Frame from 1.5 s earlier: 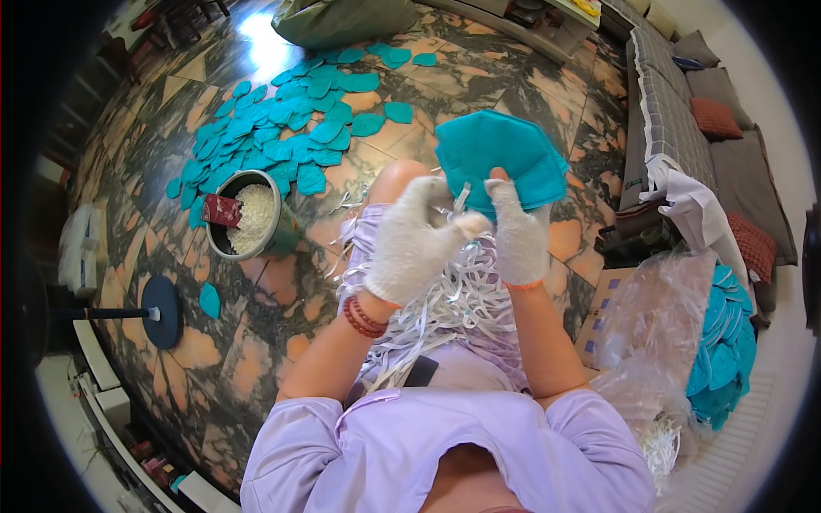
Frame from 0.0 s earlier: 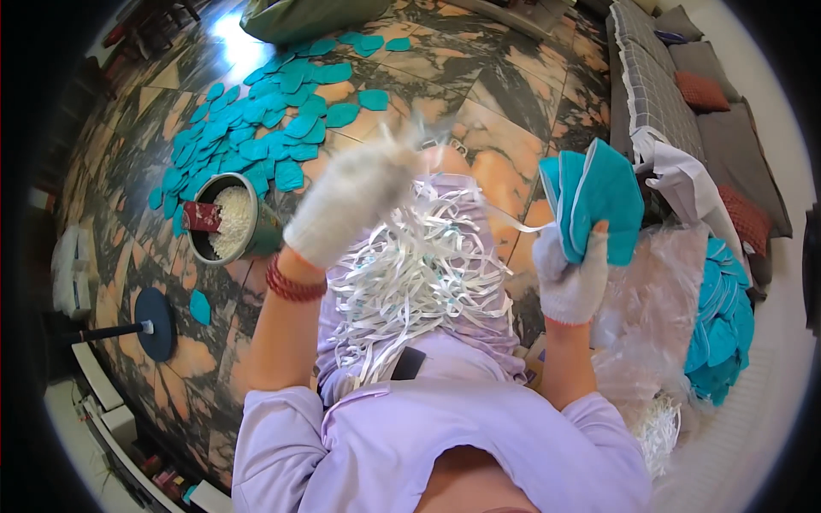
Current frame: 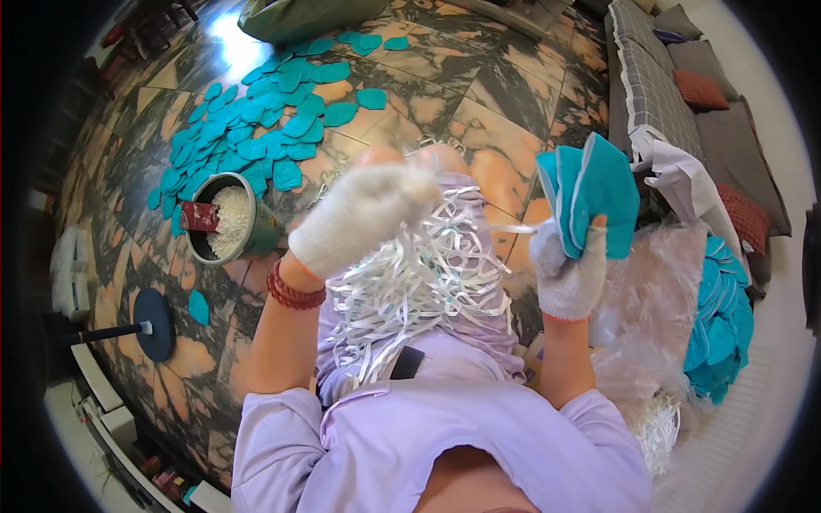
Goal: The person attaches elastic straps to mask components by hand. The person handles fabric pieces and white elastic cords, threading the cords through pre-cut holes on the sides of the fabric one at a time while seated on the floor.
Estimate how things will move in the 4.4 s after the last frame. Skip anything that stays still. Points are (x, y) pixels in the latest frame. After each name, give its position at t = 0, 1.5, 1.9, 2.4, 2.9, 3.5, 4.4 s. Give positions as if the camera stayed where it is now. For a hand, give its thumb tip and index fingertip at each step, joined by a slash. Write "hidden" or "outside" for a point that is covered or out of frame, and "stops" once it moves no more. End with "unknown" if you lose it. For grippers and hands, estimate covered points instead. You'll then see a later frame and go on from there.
stack of teal masks: (591, 195) (489, 196) (385, 124) (284, 87) hidden hidden hidden
stack of teal masks: hidden hidden hidden (428, 176) (428, 176) (419, 198) (417, 115)
left hand: (432, 198)/(424, 198) (395, 181)/(407, 164) (334, 113)/(339, 120) (263, 96)/(267, 98) (354, 177)/(352, 176) (356, 206)/(356, 196) (399, 126)/(401, 112)
right hand: (598, 223)/(558, 221) (476, 235)/(484, 203) (372, 301)/(384, 293) (505, 172)/(501, 176) (465, 182)/(465, 186) (440, 198)/(437, 187) (448, 117)/(444, 109)

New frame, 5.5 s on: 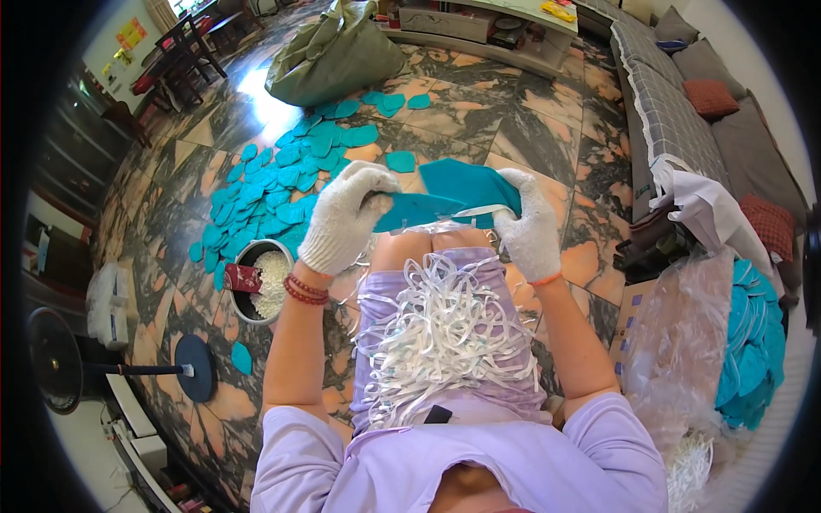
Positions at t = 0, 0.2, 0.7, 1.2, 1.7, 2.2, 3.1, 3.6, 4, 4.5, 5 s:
stack of teal masks: (455, 195) (450, 220) (432, 204) (469, 178) (456, 192) (407, 380) (502, 220) (512, 239) (447, 233) (496, 229) (481, 229)
left hand: (382, 204)/(391, 191) (418, 221)/(424, 209) (403, 183)/(403, 154) (416, 213)/(399, 189) (461, 252)/(465, 251) (323, 171)/(322, 171) (452, 288)/(453, 304) (456, 325)/(451, 292) (444, 274)/(432, 242) (438, 254)/(434, 241) (435, 265)/(446, 266)
right hand: (501, 206)/(502, 176) (489, 225)/(480, 195) (497, 203)/(499, 157) (466, 202)/(463, 200) (457, 211)/(457, 215) (413, 334)/(421, 314) (514, 235)/(496, 239) (505, 259)/(504, 252) (438, 290)/(462, 276) (490, 249)/(493, 226) (470, 252)/(478, 231)

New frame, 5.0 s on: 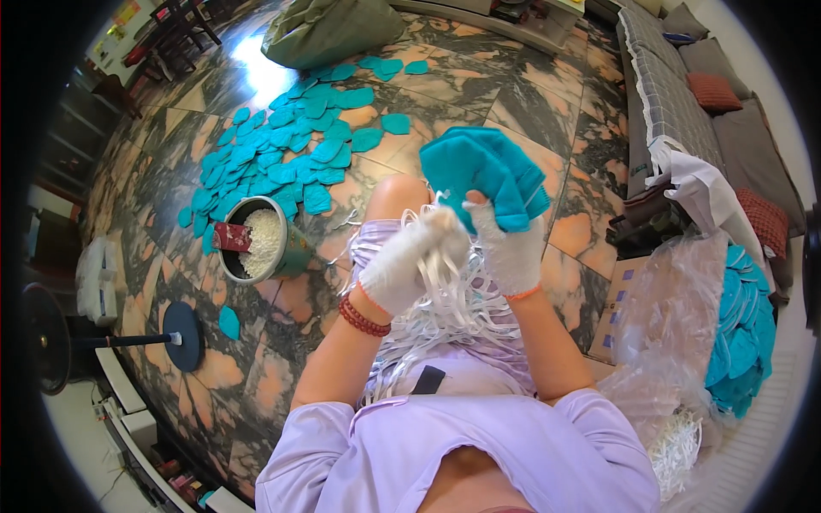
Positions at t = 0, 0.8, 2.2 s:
stack of teal masks: (485, 174) (585, 197) hidden
left hand: (435, 212)/(446, 214) (390, 162)/(408, 161) (367, 188)/(371, 192)
right hand: (472, 199)/(479, 180) (568, 226)/(548, 231) (470, 206)/(473, 209)

